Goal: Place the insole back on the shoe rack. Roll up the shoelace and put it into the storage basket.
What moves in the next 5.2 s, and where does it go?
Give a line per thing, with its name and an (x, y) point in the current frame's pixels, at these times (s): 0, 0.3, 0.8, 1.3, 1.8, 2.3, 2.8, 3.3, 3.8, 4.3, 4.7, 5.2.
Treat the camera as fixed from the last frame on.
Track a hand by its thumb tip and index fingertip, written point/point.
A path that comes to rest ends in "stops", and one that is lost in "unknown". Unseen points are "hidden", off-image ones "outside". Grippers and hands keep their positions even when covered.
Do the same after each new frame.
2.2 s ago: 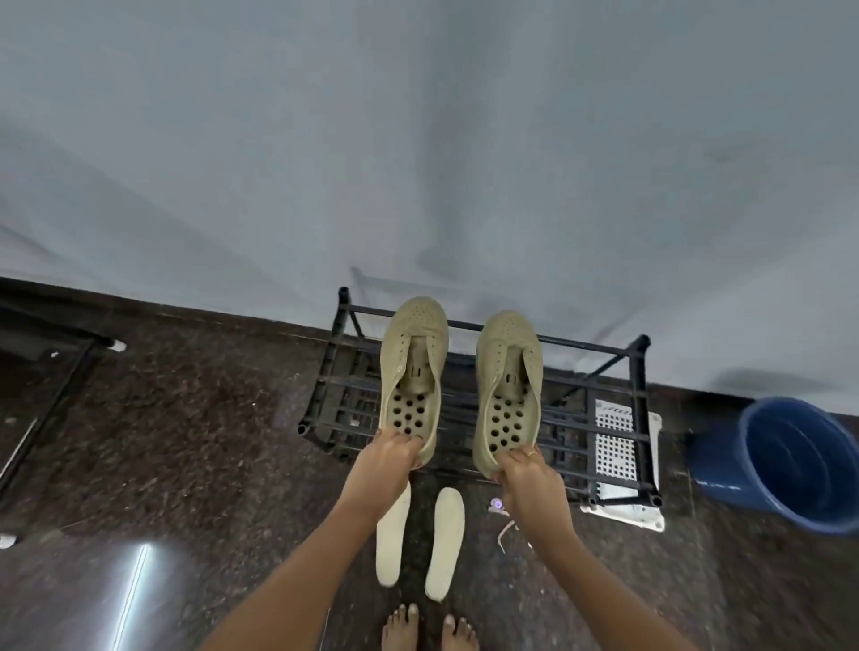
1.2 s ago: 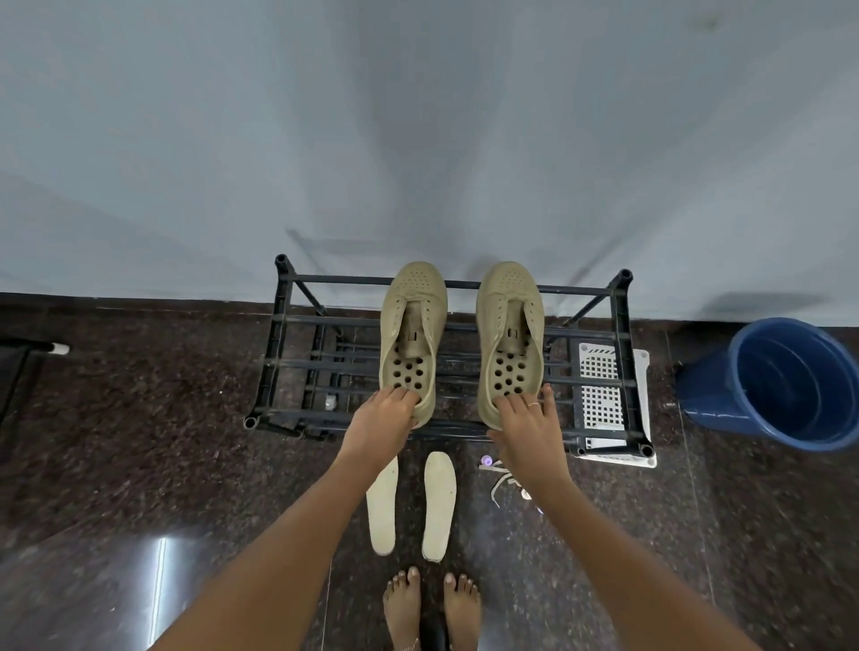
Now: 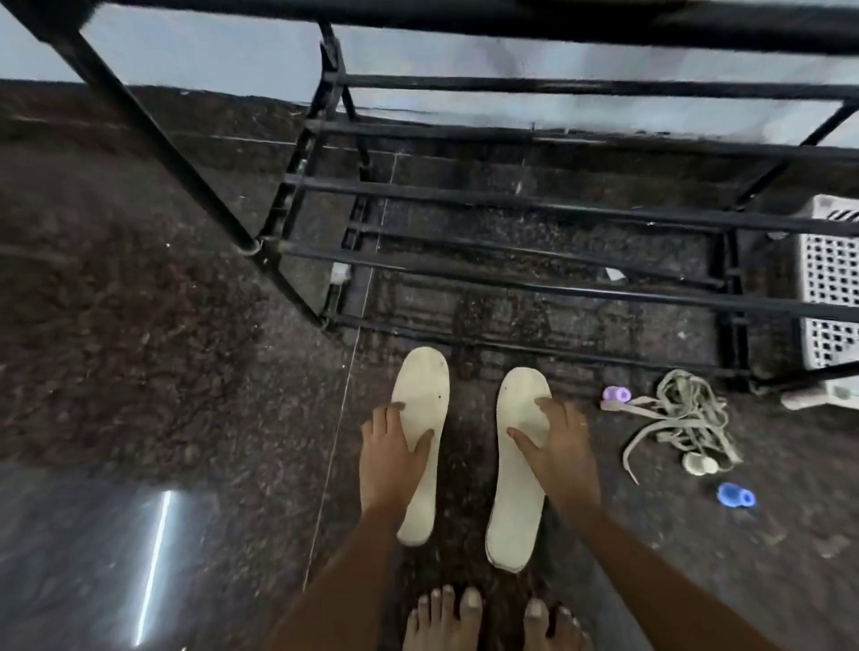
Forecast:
cream insole: (420, 446) (427, 451) (431, 459) (427, 462) (492, 302) (532, 177) (525, 169) (514, 153) stops
cream insole: (518, 468) (518, 468) (515, 475) (549, 468) (672, 324) (670, 192) (676, 186) stops
white plastic basket: (832, 295) (832, 295) (832, 295) (832, 295) (832, 295) (832, 295) (832, 295) (832, 295) (832, 295) (832, 295) outside outside
left hand: (429, 425)/(403, 402) (437, 416)/(394, 389) (424, 431)/(400, 427) (420, 417)/(398, 395) (480, 268)/(453, 250) (524, 146)/(499, 145) (511, 143)/(477, 137) (658, 193)/(627, 170) outside (847, 377)/(792, 352) (827, 393)/(800, 381) (850, 548)/(811, 520)
right hand: (511, 432)/(534, 406) (512, 434)/(547, 407) (524, 451)/(536, 454) (563, 438)/(568, 433) (703, 268)/(704, 271) (698, 145)/(707, 155) (714, 140)/(718, 157) outside outside outside outside outside

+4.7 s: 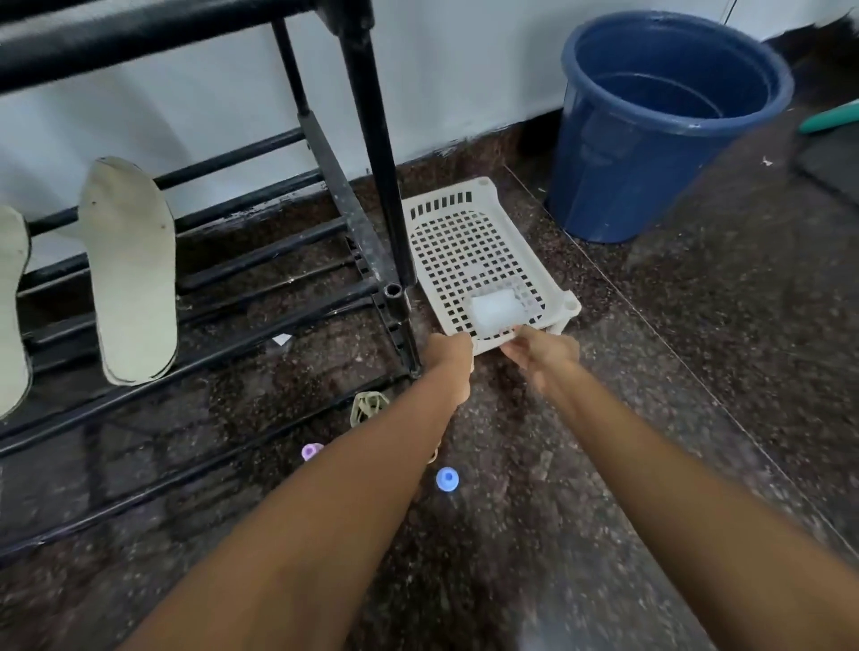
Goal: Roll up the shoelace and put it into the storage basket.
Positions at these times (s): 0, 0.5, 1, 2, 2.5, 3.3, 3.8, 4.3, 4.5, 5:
white plastic basket: (481, 266) (535, 362) (572, 435) (566, 431) stops
beige shoelace: (368, 408) (368, 408) (368, 408) (368, 408) (368, 436) (337, 447) (305, 415) (314, 435) (322, 437) (323, 432)
left hand: (464, 345)/(455, 342) (537, 464)/(519, 454) (568, 556)/(557, 546) (367, 421)/(369, 402) (323, 437)/(338, 424) (323, 429)/(333, 441) (95, 407)/(123, 414) (288, 419)/(310, 421) (280, 418)/(287, 437) (221, 419)/(250, 437)
right hand: (513, 333)/(513, 334) (581, 449)/(583, 452) (633, 544)/(630, 549) (420, 408)/(417, 403) (394, 421)/(388, 417) (335, 413)/(315, 414) (389, 421)/(391, 424) (308, 435)/(299, 428) (320, 427)/(310, 422) (340, 427)/(331, 423)

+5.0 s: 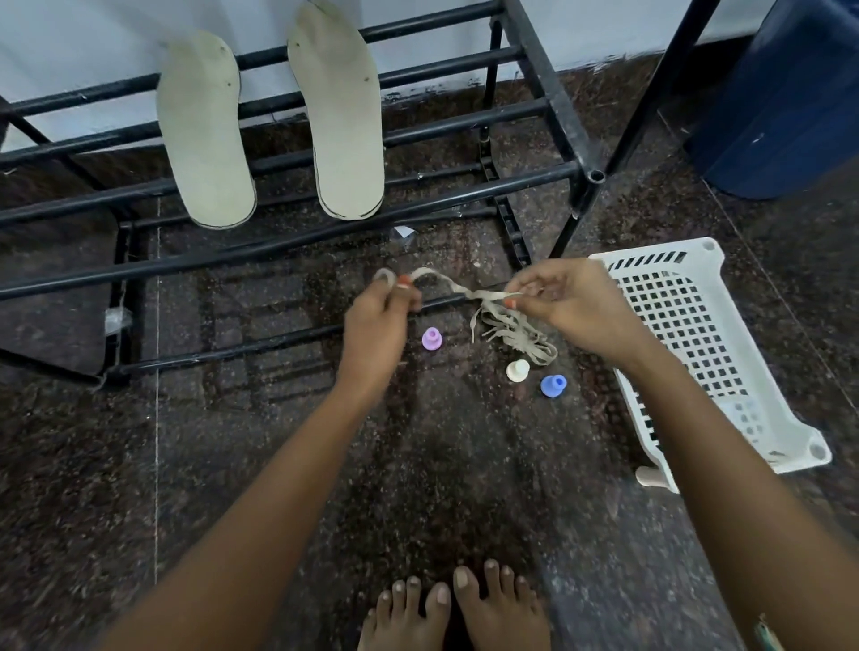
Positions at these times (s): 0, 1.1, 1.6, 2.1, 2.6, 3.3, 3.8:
beige shoelace: (483, 306) (465, 317) (458, 365) (465, 352) (470, 353) (457, 357) (471, 351)
left hand: (397, 274)/(423, 295) (430, 267)/(452, 292) (479, 297)/(492, 338) (463, 320)/(483, 324) (484, 329)/(501, 326) (455, 322)/(470, 308) (478, 323)/(504, 325)
right hand: (503, 303)/(498, 297) (490, 307)/(489, 301) (470, 325)/(441, 297) (526, 297)/(512, 257) (497, 296)/(479, 272) (460, 334)/(452, 330) (493, 298)/(484, 293)

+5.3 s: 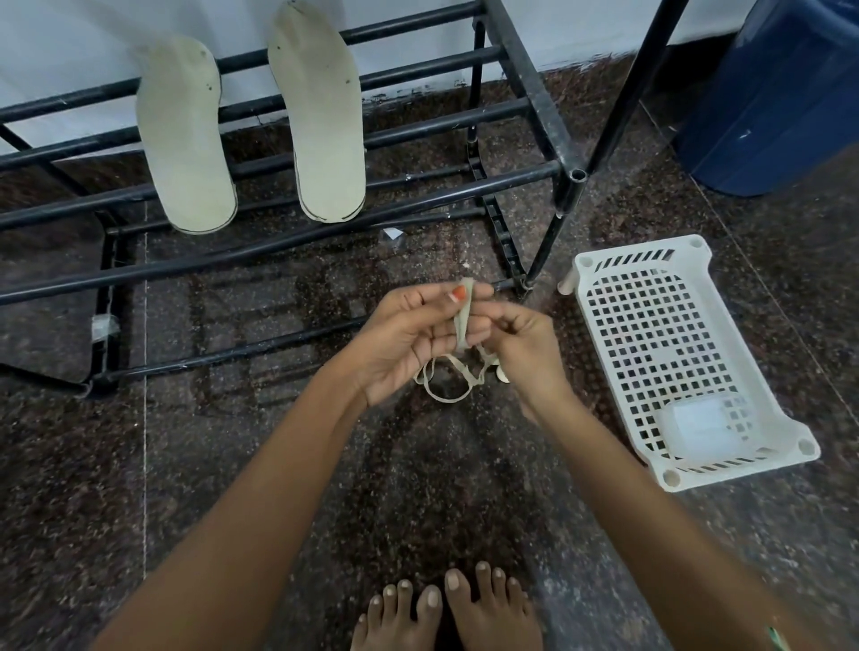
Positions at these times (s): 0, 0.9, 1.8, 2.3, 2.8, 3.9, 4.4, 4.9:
beige shoelace: (458, 342) (464, 346) (457, 334) (459, 327) (432, 300) (443, 300) (447, 327) (457, 342)
left hand: (465, 297)/(491, 294) (462, 323)/(487, 337) (443, 314)/(464, 311) (453, 298)/(485, 310) (431, 286)/(450, 276) (445, 290)/(463, 275) (450, 309)/(457, 336) (462, 322)/(490, 338)
right hand: (472, 321)/(459, 314) (472, 297)/(470, 291) (453, 329)/(444, 320) (474, 294)/(466, 285) (443, 339)/(437, 324) (446, 341)/(438, 334) (458, 329)/(451, 324) (471, 301)/(474, 294)

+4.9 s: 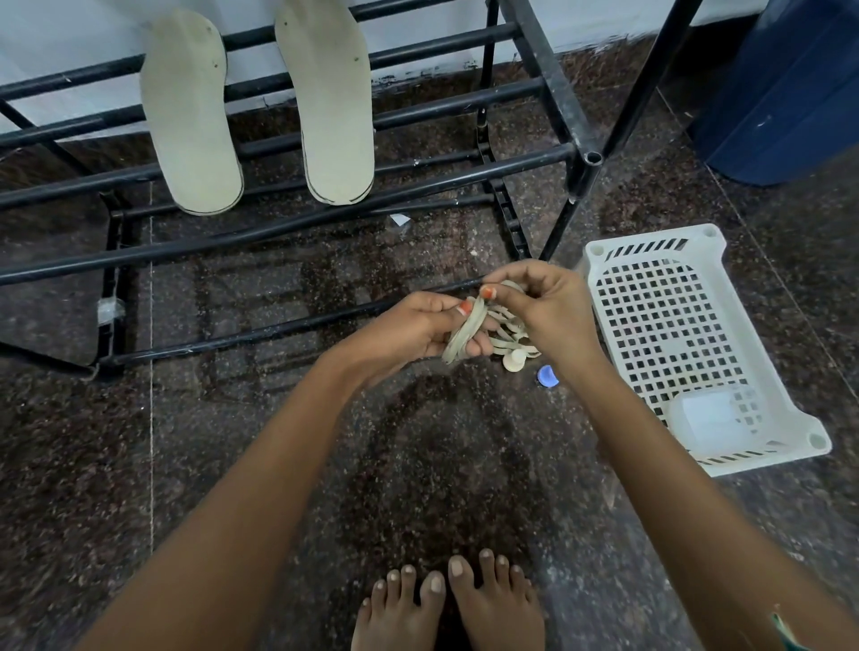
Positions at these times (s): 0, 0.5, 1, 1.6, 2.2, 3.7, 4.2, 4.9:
beige shoelace: (466, 329) (458, 297) (453, 316) (453, 326) (467, 337) (473, 324) (485, 318) (568, 319)
left hand: (471, 309)/(499, 326) (456, 280)/(481, 273) (465, 292)/(469, 305) (470, 288)/(468, 331) (463, 326)/(476, 328) (479, 314)/(492, 311) (488, 300)/(502, 311) (560, 324)/(554, 290)
right hand: (481, 288)/(484, 281) (461, 324)/(450, 327) (459, 345)/(449, 331) (460, 330)/(457, 322) (473, 308)/(464, 298) (483, 321)/(474, 298) (489, 324)/(495, 280) (590, 299)/(590, 305)

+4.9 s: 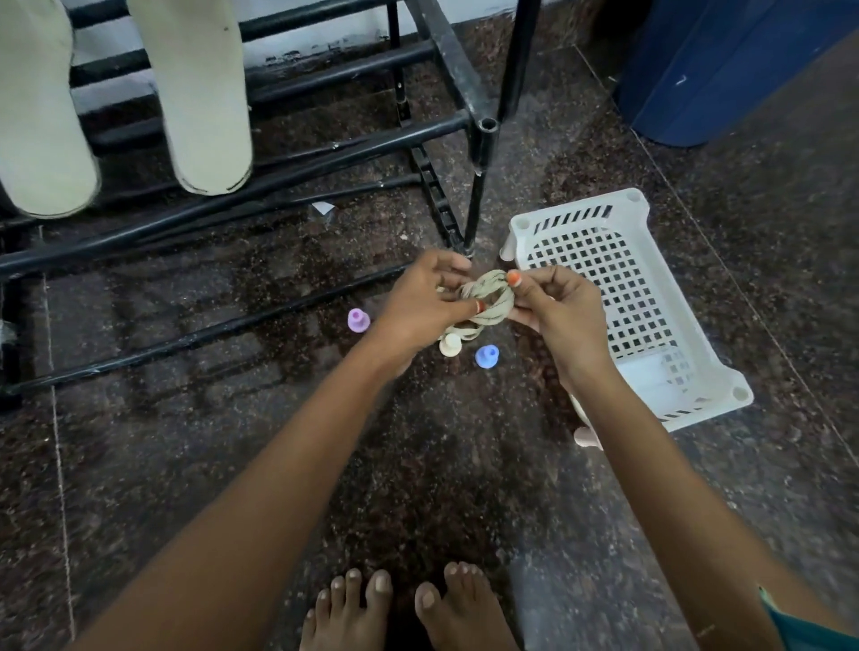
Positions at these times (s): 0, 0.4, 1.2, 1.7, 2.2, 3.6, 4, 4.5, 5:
beige shoelace: (489, 298) (559, 274) (567, 271) (568, 267) (561, 264) (546, 266) stops
beige shoelace: (436, 306) (436, 306) (436, 306) (436, 306) (436, 306) (419, 309) (400, 301) (376, 302) (346, 256)
left hand: (483, 304)/(473, 269) (538, 269)/(532, 260) (545, 250)/(554, 246) (544, 259)/(559, 244) (514, 254)/(535, 241) (398, 300)/(404, 292) (367, 283)/(378, 268) (361, 288)/(373, 294) (357, 239)/(373, 227)
right hand: (509, 275)/(509, 281) (567, 269)/(574, 262) (574, 264)/(577, 275) (577, 249)/(584, 269) (568, 242)/(567, 253) (422, 294)/(413, 286) (384, 271)/(376, 264) (358, 265)/(345, 250) (369, 296)/(360, 299)

